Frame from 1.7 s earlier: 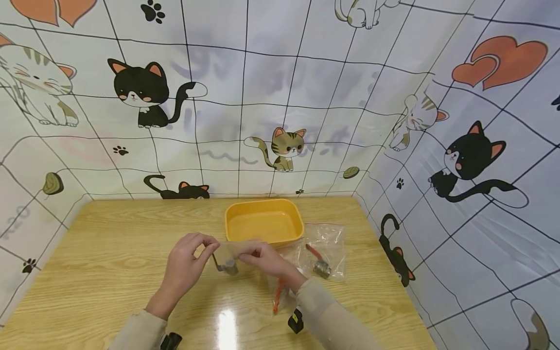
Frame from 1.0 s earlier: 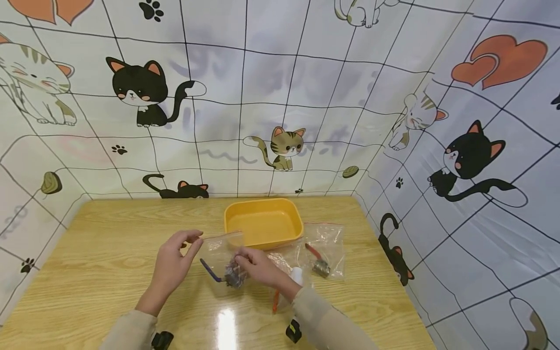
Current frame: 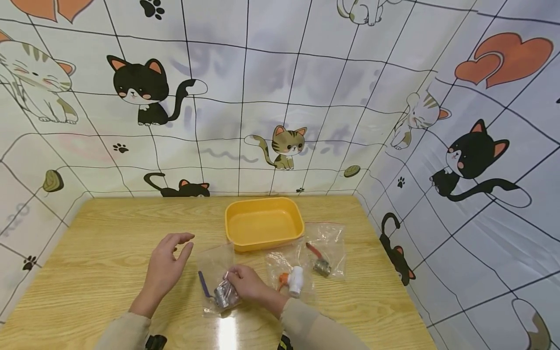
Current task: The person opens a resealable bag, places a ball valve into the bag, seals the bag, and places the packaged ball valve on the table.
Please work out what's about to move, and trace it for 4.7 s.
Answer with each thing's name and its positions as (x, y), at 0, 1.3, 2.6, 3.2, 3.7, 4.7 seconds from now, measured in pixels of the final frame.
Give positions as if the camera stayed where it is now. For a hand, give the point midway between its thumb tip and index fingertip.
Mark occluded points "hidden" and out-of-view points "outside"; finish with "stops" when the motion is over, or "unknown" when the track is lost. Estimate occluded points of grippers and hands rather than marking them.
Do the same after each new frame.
left hand: (195, 241) (197, 244) (201, 274) (209, 284) (197, 279) (218, 270)
right hand: (229, 278) (243, 284) (247, 278) (244, 284) (236, 283) (288, 254)

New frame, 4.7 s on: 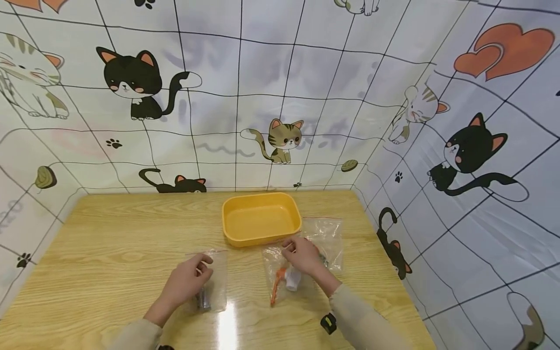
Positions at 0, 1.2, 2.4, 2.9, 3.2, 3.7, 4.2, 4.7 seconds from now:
clear bag with orange-handled white ball valve: (287, 271) (278, 276) (253, 276) stops
left hand: (215, 267) (262, 276) (234, 275) (232, 272) (236, 264) (259, 264) (275, 268) (293, 274)
right hand: (285, 249) (293, 268) (277, 272) (279, 272) (297, 249) (347, 240) (332, 246) (324, 255)

